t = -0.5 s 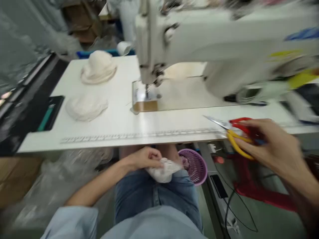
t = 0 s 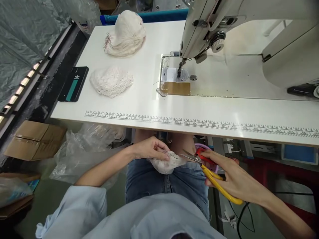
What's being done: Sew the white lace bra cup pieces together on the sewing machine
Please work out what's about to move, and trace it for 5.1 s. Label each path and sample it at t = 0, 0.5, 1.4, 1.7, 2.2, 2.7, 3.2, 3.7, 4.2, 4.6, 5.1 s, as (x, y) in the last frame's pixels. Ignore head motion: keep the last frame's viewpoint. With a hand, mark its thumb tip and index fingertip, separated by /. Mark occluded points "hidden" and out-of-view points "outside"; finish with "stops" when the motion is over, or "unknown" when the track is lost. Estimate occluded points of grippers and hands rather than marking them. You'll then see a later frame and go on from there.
red and yellow scissors: (208, 169) (204, 172) (203, 170) (202, 171) (202, 170) (202, 170) (200, 170) (198, 169) (204, 172) (201, 173) (199, 173)
sewn white lace bra cup: (167, 163) (168, 165) (169, 165) (169, 165) (170, 165) stops
left hand: (171, 161)/(173, 157) (173, 164)/(175, 159) (172, 162)/(176, 158) (173, 163)/(176, 158) (174, 163)/(178, 159) (175, 163)/(178, 159) (176, 164)/(177, 161) (176, 163)/(177, 162) (173, 166)/(176, 160) stops
right hand: (201, 177)/(195, 154) (199, 179)/(191, 161) (199, 177)/(195, 168) (198, 178)/(198, 172) (196, 175)/(193, 169) (197, 176)/(195, 171) (196, 175)/(198, 174) (193, 175)/(195, 171) (197, 178)/(194, 168) (196, 181)/(192, 168) (194, 181)/(195, 173)

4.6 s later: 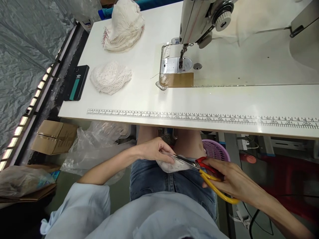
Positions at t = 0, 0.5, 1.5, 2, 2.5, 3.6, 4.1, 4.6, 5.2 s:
red and yellow scissors: (205, 171) (203, 171) (210, 173) (247, 140) (297, 98) stops
sewn white lace bra cup: (173, 165) (173, 163) (172, 161) (172, 158) (169, 156) (158, 162) (150, 156) (101, 28) (128, 35)
left hand: (175, 164)/(178, 160) (175, 162)/(179, 158) (172, 161)/(176, 155) (175, 156)/(178, 150) (172, 157)/(175, 153) (157, 166)/(163, 160) (139, 164)/(146, 156) (62, 18)/(66, 9) (122, 28)/(118, 23)
right hand: (200, 179)/(196, 165) (198, 179)/(200, 171) (203, 176)/(201, 166) unknown

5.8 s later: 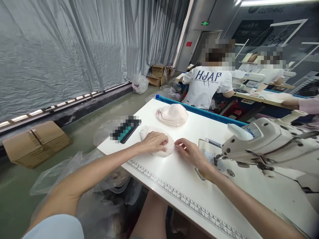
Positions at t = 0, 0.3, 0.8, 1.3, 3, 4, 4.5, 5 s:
white lace cup piece: (162, 143) (164, 144) (162, 145) (159, 141) (192, 186) (204, 185) stops
left hand: (166, 149)/(167, 145) (166, 143)/(167, 145) (166, 140)/(163, 145) (164, 130)/(162, 134) (199, 160)/(196, 161) (225, 218)/(238, 210) unknown
right hand: (177, 145)/(176, 147) (175, 149)/(175, 145) (171, 149)/(170, 143) (174, 138)/(171, 139) outside (237, 215)/(229, 188) unknown

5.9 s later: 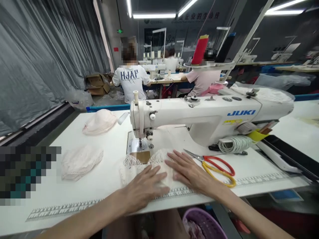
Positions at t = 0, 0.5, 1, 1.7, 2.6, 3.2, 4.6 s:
sheer white mesh lining piece: hidden hidden (173, 133) (219, 237) outside outside (144, 165)
left hand: (155, 188)/(170, 189) (194, 203)/(223, 199) (186, 177)/(194, 181) (216, 190)/(211, 186) outside outside (153, 161)/(159, 161)
right hand: (176, 175)/(168, 161) (191, 152)/(188, 143) (174, 129)/(174, 126) (258, 222)/(230, 176) outside (141, 225)/(155, 235) (169, 127)/(169, 123)

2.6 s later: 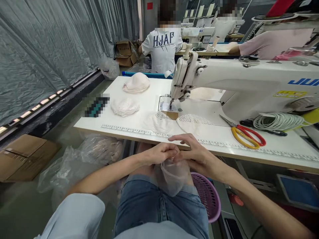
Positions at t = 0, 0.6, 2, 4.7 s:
sheer white mesh lining piece: (172, 176) (168, 159) (177, 117) hidden
left hand: (185, 154)/(180, 159) (168, 145)/(170, 150) (187, 113)/(191, 115) (210, 90)/(216, 63)
right hand: (181, 156)/(173, 157) (175, 142)/(184, 148) (203, 97)/(204, 93) (205, 98)/(207, 94)

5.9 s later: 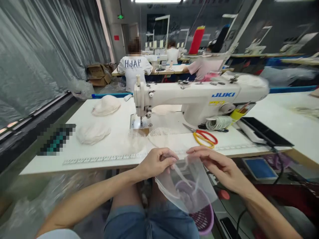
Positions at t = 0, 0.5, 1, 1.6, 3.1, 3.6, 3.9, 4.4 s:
white lace cup piece: (137, 141) (137, 141) (137, 141) (137, 141) (145, 149) (144, 151) (145, 147) (143, 148)
sheer white mesh lining piece: (185, 185) (152, 200) (151, 203) (164, 137) (169, 123) stops
left hand: (179, 159)/(178, 161) (154, 186)/(160, 192) (154, 193)/(153, 201) (147, 130)/(151, 126) (138, 129)/(137, 131) (138, 130)/(138, 129) (139, 130)/(139, 132) (137, 130)/(141, 131)
right hand: (202, 159)/(192, 154) (152, 187)/(153, 182) (166, 191)/(173, 198) (168, 129)/(169, 128) (145, 127)/(144, 128) (145, 129)/(141, 131) unknown

